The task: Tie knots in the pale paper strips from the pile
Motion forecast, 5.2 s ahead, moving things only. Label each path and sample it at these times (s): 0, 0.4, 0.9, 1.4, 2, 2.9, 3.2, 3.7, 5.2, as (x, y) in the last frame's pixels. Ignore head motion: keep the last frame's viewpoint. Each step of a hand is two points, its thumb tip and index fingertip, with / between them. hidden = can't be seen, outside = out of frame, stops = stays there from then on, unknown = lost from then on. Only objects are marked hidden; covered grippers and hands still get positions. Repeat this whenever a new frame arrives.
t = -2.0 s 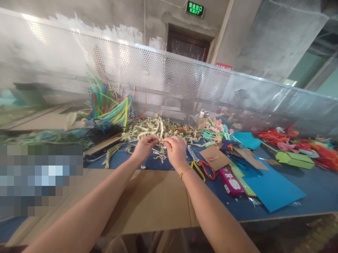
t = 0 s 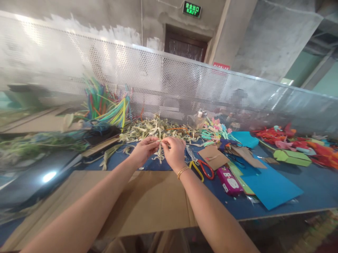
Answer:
right hand: (163, 143)/(162, 144) (161, 146)/(160, 144) (161, 143)/(163, 146) (159, 145)/(163, 146) (162, 141)/(164, 145) (162, 140)/(161, 144) (161, 142)/(160, 142) (172, 137)/(168, 135) (159, 146)/(160, 148)

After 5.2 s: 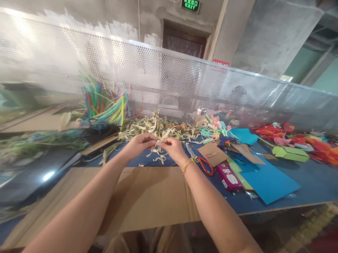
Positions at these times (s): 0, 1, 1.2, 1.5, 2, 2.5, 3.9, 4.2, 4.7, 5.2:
right hand: (158, 143)/(160, 146) (158, 142)/(158, 143) (159, 143)/(159, 144) (159, 144)/(158, 146) (161, 141)/(155, 140) (160, 137)/(157, 137) (160, 141)/(161, 146) stops

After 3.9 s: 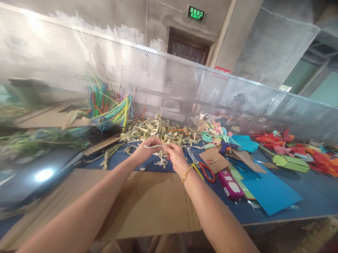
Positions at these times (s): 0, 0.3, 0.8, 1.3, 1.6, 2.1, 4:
right hand: (163, 145)/(164, 149) (164, 146)/(164, 148) (164, 146)/(165, 147) (164, 147)/(165, 148) (164, 145)/(166, 146) (165, 146)/(167, 146) (178, 138)/(178, 140)

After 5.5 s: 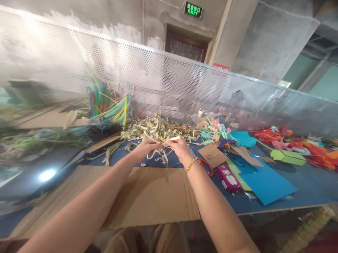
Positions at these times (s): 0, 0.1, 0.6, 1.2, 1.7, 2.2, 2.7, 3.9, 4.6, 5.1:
left hand: (164, 146)/(161, 150) (164, 147)/(161, 150) (166, 152)/(164, 151) (166, 148)/(162, 150) (169, 151)/(164, 154) (162, 139)/(160, 142) (162, 141)/(160, 141) (164, 144)/(164, 142) (160, 144)/(159, 141) (160, 143)/(161, 140)
right hand: (165, 142)/(166, 144) (167, 140)/(167, 142) (161, 145)/(161, 146) (163, 142)/(166, 144) (163, 141)/(165, 143) (159, 144)/(161, 153) (156, 149)/(153, 155) (167, 141)/(167, 139) (162, 144)/(162, 147) unknown

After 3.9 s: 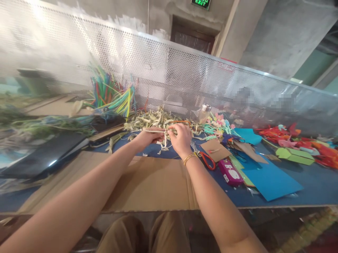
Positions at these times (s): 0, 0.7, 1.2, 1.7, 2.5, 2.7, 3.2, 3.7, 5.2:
right hand: (169, 132)/(169, 130) (164, 136)/(164, 138) unknown

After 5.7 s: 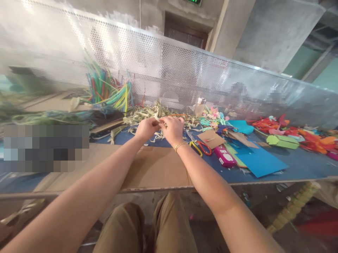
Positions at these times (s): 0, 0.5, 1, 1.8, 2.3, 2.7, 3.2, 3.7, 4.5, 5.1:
left hand: (161, 127)/(161, 126) (161, 129)/(156, 132) (160, 121)/(158, 121) (161, 123)/(159, 118) (159, 124)/(155, 119) (159, 122)/(159, 123) (160, 125)/(159, 123) (160, 126)/(160, 117) (159, 122)/(157, 122) (162, 125)/(161, 123)
right hand: (160, 123)/(159, 123) (159, 123)/(159, 126) (162, 120)/(163, 117) (158, 127)/(158, 134) (154, 131)/(155, 136) (162, 127)/(159, 131) (160, 128)/(160, 133) (162, 124)/(161, 123) (164, 123)/(163, 124) (164, 123)/(163, 125)

